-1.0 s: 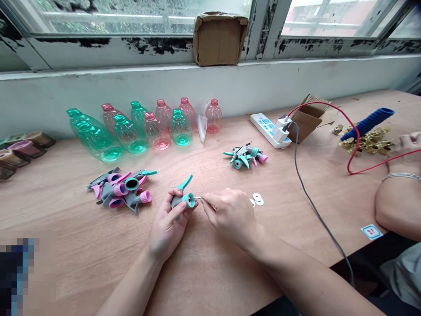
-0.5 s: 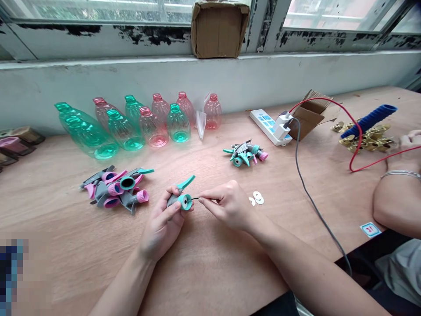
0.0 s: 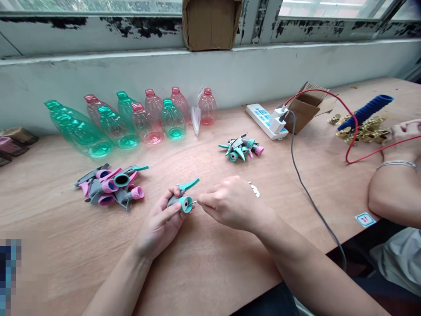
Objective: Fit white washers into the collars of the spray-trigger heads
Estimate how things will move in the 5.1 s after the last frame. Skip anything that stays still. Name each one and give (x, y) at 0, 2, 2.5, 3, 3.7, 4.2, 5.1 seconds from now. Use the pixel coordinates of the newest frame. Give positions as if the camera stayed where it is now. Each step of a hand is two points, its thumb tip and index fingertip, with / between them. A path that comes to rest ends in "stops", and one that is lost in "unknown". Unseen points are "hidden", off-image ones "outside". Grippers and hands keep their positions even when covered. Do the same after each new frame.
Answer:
metal tweezers: (199, 202) (210, 223) (205, 197) (172, 210) (214, 159) (233, 137) (194, 179)
teal and grey spray-trigger head: (182, 200) (159, 192) (153, 187) (146, 182) (136, 184) stops
teal and grey spray-trigger head: hidden hidden hidden hidden (234, 149) (232, 148) (159, 193)
white washer: (189, 205) (226, 183) (226, 183) (226, 183) (226, 183) (226, 183) hidden
left hand: (182, 202)/(179, 193) (173, 196)/(163, 183) unknown
right hand: (202, 201)/(210, 208) (210, 239)/(214, 228) (207, 202)/(202, 198) (169, 213)/(160, 205) (232, 150)/(245, 145) (235, 144)/(237, 147) (196, 185)/(192, 183)

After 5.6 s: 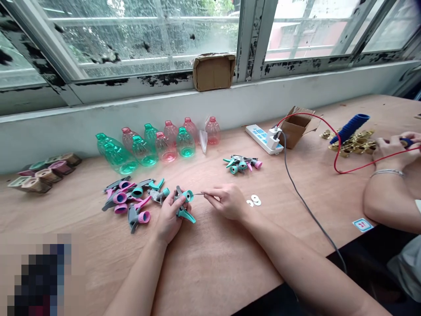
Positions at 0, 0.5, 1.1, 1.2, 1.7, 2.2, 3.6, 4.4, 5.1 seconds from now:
metal tweezers: (203, 194) (202, 194) (201, 195) (202, 196) (202, 193) (208, 197) (212, 192) (213, 200) (214, 214)
teal and grey spray-trigger head: (184, 202) (184, 201) (185, 201) (184, 202) (186, 201) (189, 208) (192, 202) (192, 207) (182, 200)
white washer: hidden hidden hidden hidden (190, 194) (196, 204) (199, 199) (202, 203) (208, 242)
left hand: (188, 196)/(185, 192) (190, 197)/(184, 192) (192, 196)/(188, 197) (192, 197)/(187, 201) (189, 193)/(185, 199) (195, 203)/(190, 207) (198, 199)/(193, 203) (200, 206)/(197, 203) (189, 199)/(182, 183)
right hand: (206, 196)/(200, 195) (206, 196)/(207, 202) (205, 198)/(207, 203) (206, 198)/(208, 203) (204, 195)/(206, 202) (212, 198)/(214, 205) (215, 193)/(215, 199) (214, 201)/(212, 204) (214, 230)/(208, 217)

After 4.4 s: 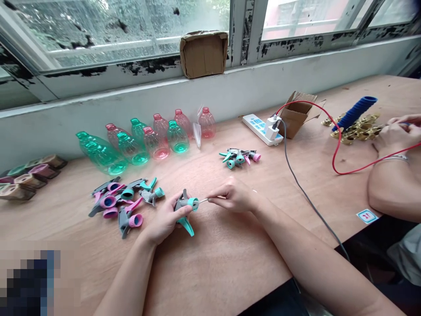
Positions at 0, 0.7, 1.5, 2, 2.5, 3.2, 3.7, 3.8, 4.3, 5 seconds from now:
metal tweezers: (208, 199) (211, 213) (188, 263) (215, 188) (212, 189) (205, 191) (201, 192) (202, 192) (197, 190) (195, 190)
teal and grey spray-trigger head: (185, 209) (176, 201) (164, 196) (159, 193) (158, 194) stops
teal and grey spray-trigger head: hidden hidden hidden hidden (229, 158) (182, 194) (182, 202) stops
white washer: (197, 203) (205, 245) (187, 256) (217, 190) (216, 186) hidden hidden hidden hidden hidden
left hand: (194, 207)/(192, 204) (182, 199)/(175, 182) (165, 196)/(167, 189) (158, 193)/(159, 190) (176, 195)/(177, 193) (186, 199)/(188, 194) (178, 196)/(178, 194) (179, 196)/(179, 196) (177, 197)/(177, 190) (178, 197)/(179, 192)
right hand: (209, 200)/(207, 204) (210, 231)/(204, 217) (196, 259)/(196, 257) (222, 191)/(218, 191) (233, 158)/(247, 160) (192, 203)/(192, 184) (204, 193)/(200, 195) (205, 194)/(200, 196) (200, 194)/(195, 194) (200, 193)/(192, 189)

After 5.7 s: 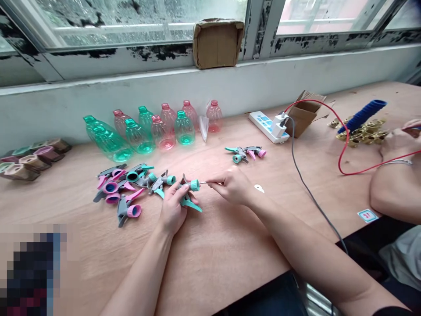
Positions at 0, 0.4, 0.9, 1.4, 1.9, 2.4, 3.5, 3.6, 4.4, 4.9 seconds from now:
metal tweezers: (208, 183) (211, 188) (208, 182) (204, 183) (205, 183) (209, 179) (206, 179) (207, 177) (203, 199) hidden
teal and grey spray-trigger head: (188, 191) (190, 193) (190, 187) (186, 187) (188, 187) (188, 187) (189, 183) (189, 184) (165, 179) (166, 182)
white washer: hidden hidden hidden (191, 183) (192, 183) (193, 182) (196, 179) (198, 178) (224, 181) (238, 183)
left hand: (191, 186)/(192, 182) (192, 187)/(195, 185) (191, 185)/(193, 178) (184, 184)/(186, 178) (186, 184)/(188, 177) (185, 182)/(188, 177) (189, 183)/(188, 176) (189, 183)/(188, 177) (169, 180)/(158, 169) (172, 182)/(169, 173)
right hand: (209, 183)/(205, 187) (212, 188)/(210, 194) (211, 184)/(212, 194) (206, 186)/(203, 192) (206, 184)/(203, 189) (210, 181)/(202, 179) (210, 182)/(205, 181) (212, 180)/(207, 178) (207, 202)/(204, 201) (234, 162)/(233, 160)

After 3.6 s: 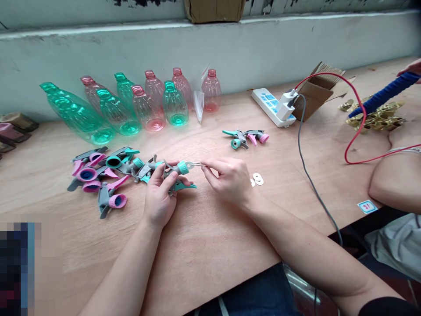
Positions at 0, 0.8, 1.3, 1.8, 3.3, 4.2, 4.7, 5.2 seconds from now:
metal tweezers: (199, 164) (196, 188) hidden hidden (203, 165) (195, 167) (195, 170) (192, 170)
teal and grey spray-trigger head: (176, 174) (147, 167) (149, 171) (153, 165) (143, 161) stops
teal and grey spray-trigger head: (236, 138) (236, 138) (235, 139) (232, 137) (169, 178) (168, 172) (167, 170) (163, 170)
white washer: (189, 165) (221, 169) (235, 170) stops
left hand: (178, 172)/(177, 164) (154, 168)/(139, 153) (158, 170)/(154, 159) (165, 172)/(167, 170) (180, 174)/(174, 164) (171, 167)/(171, 162) (168, 166)/(165, 161) (167, 166)/(160, 156)
right hand: (205, 167)/(200, 166) (199, 191)/(196, 190) (231, 148)/(230, 144) (232, 142)/(230, 140) (202, 171)/(199, 168) (197, 170)/(189, 167) (195, 172)/(188, 170) (195, 173)/(189, 171)

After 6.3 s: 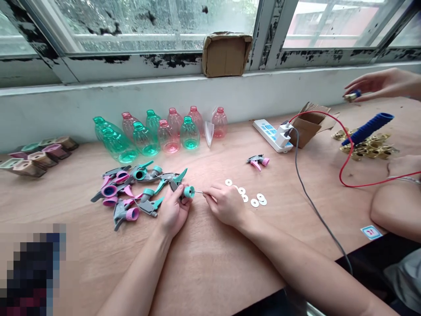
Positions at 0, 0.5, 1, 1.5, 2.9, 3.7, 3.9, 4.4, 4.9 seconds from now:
metal tweezers: (202, 192) (204, 193) (203, 194) (202, 193) (200, 194) (198, 191) (200, 188) (203, 184) (196, 200)
right hand: (205, 193)/(204, 197) (207, 195)/(204, 198) (205, 195)/(202, 198) (207, 194)/(204, 197) (202, 195)/(198, 199) (204, 192)/(197, 192) (204, 191)/(198, 190) (209, 187)/(203, 184) (201, 216)/(190, 208)

